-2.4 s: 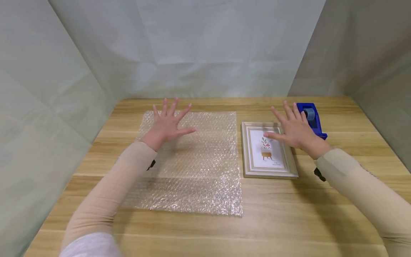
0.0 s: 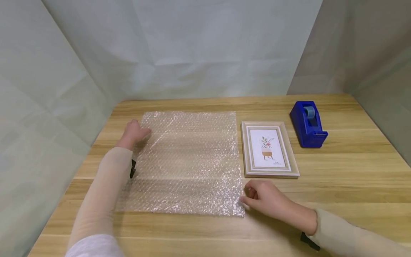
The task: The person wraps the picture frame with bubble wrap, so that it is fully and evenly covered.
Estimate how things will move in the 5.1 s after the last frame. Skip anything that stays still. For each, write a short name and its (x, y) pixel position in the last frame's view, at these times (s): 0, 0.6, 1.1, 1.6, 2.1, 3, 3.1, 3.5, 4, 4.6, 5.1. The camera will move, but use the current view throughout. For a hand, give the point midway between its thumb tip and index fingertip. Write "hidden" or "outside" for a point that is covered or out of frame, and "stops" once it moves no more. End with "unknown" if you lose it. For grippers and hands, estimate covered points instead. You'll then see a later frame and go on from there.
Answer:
left hand: (134, 124) (133, 127) (136, 126) (135, 126) (131, 130) (125, 128) (126, 127) (128, 127) (124, 135) stops
right hand: (235, 198) (234, 207) (231, 205) (230, 204) (237, 190) (250, 164) (251, 163) (252, 160) (257, 150) stops

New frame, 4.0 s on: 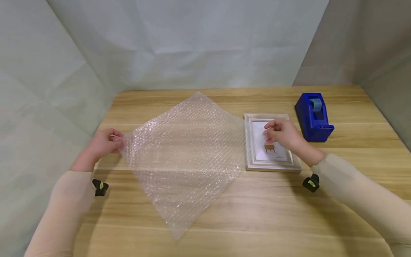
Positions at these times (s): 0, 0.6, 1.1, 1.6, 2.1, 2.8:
right hand: (260, 131) (260, 131) (260, 131) (274, 138) (281, 157) (283, 161)

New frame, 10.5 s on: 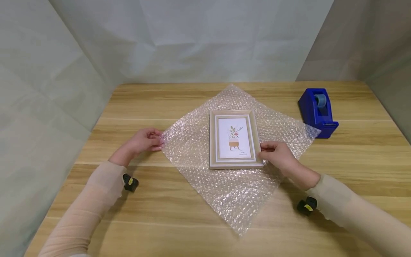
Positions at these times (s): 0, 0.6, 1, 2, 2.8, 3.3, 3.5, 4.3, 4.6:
clear bubble wrap sheet: (236, 149) (237, 150) (237, 150) (237, 144) (235, 136) stops
left hand: (155, 139) (178, 150) (197, 192) (194, 181) (192, 159) (199, 152) (215, 156) (224, 170) (222, 168)
right hand: (252, 151) (257, 166) (256, 192) (263, 180) (258, 155) (257, 156) (257, 156) (248, 113) (241, 97)

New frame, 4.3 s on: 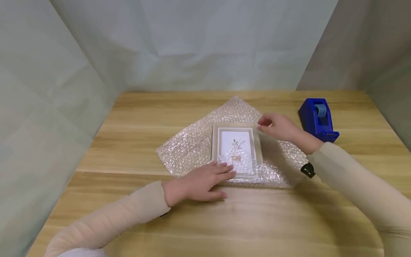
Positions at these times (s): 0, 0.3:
right hand: (251, 126) (244, 109)

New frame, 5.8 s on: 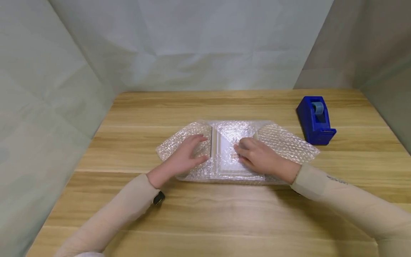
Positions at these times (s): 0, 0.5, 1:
left hand: (200, 147) (222, 152) unknown

